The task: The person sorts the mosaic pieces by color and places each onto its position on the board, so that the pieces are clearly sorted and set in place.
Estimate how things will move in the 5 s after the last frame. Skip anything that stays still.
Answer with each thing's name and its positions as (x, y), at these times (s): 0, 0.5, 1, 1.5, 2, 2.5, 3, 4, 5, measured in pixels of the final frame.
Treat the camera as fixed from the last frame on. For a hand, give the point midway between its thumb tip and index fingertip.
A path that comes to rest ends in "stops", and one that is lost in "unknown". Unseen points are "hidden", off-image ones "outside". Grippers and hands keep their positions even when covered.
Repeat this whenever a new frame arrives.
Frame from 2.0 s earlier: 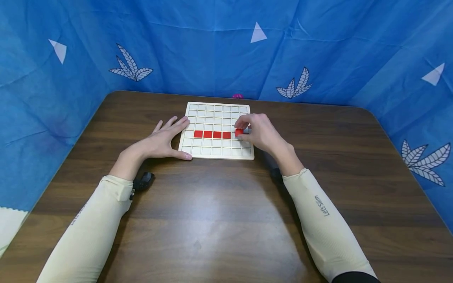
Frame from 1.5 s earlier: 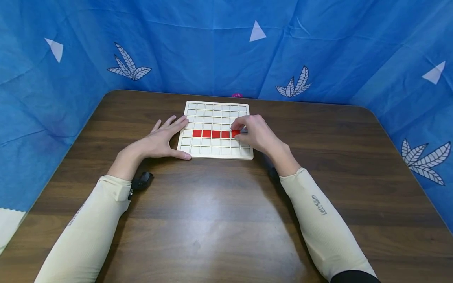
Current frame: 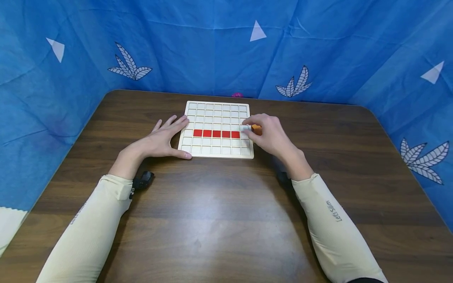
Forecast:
red square tile: hidden (265, 140) (265, 140) (264, 138) (267, 138) (268, 139) (269, 140) (259, 125) (245, 133)
right hand: (244, 128) (267, 127) (268, 132) (264, 137) (264, 137) (268, 138) (269, 139) (257, 125) (244, 134)

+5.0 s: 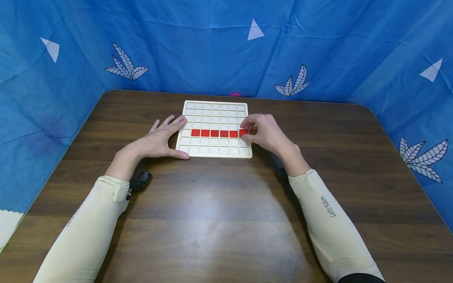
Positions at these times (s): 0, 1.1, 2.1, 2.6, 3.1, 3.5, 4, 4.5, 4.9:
orange square tile: hidden hidden (252, 137) (253, 137) (249, 135) (234, 133) (212, 131) (194, 133) (194, 138)
right hand: (242, 133) (242, 135) (251, 139) (252, 139) (246, 136) (231, 135) (208, 133) (193, 134) (193, 140)

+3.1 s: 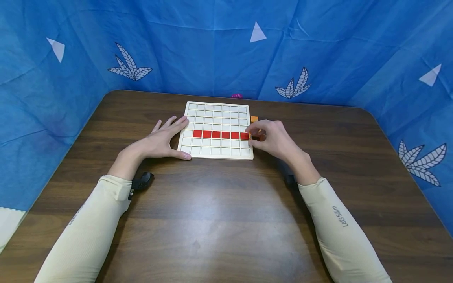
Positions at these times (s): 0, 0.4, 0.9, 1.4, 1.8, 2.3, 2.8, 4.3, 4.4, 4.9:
orange square tile: (250, 136) (235, 134) (214, 132) (196, 133) (195, 139) stops
right hand: (248, 137) (232, 136) (210, 134) (194, 135) (195, 140) (196, 140) (194, 143) (254, 132) stops

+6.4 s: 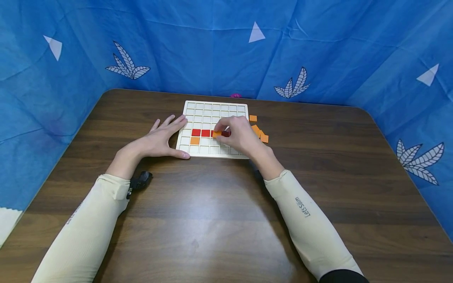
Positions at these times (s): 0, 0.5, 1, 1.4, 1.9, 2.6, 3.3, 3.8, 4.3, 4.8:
orange square tile: (217, 134) (209, 139) (205, 142) stops
orange square tile: (265, 138) (265, 138) (265, 138) (265, 138) (265, 138) (265, 137) (265, 137) (264, 136) (262, 133) (254, 130)
right hand: (215, 136) (205, 141) (202, 143) (202, 144) (213, 136) (254, 132) (261, 136) (261, 136) (259, 132) (249, 130)

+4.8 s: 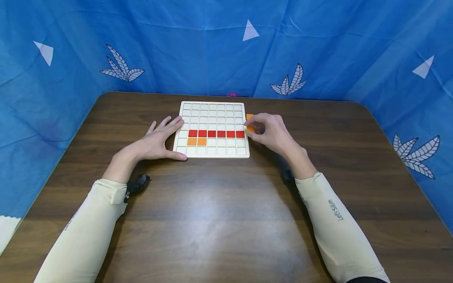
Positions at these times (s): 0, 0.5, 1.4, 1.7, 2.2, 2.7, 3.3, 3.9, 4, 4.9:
orange square tile: (251, 130) (228, 134) (213, 141) stops
right hand: (246, 130) (223, 135) (210, 142) (210, 143) (211, 146) (224, 134) (250, 119) (249, 117) (249, 118) (245, 120)

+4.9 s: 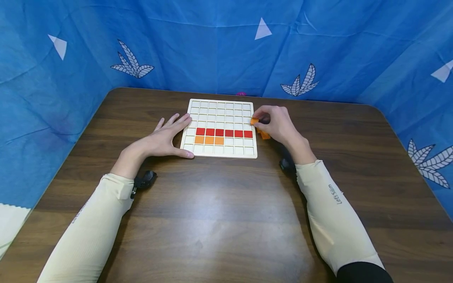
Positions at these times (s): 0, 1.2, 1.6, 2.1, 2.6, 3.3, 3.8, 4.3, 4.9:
orange square tile: (254, 122) (230, 139) stops
orange square tile: (260, 128) (260, 128) (260, 128) (260, 128) (260, 128) (261, 130) (257, 129) (246, 135) (242, 138)
right hand: (254, 120) (229, 141) (228, 144) (231, 138) (252, 128) (258, 129) (254, 128) (243, 136) (239, 140)

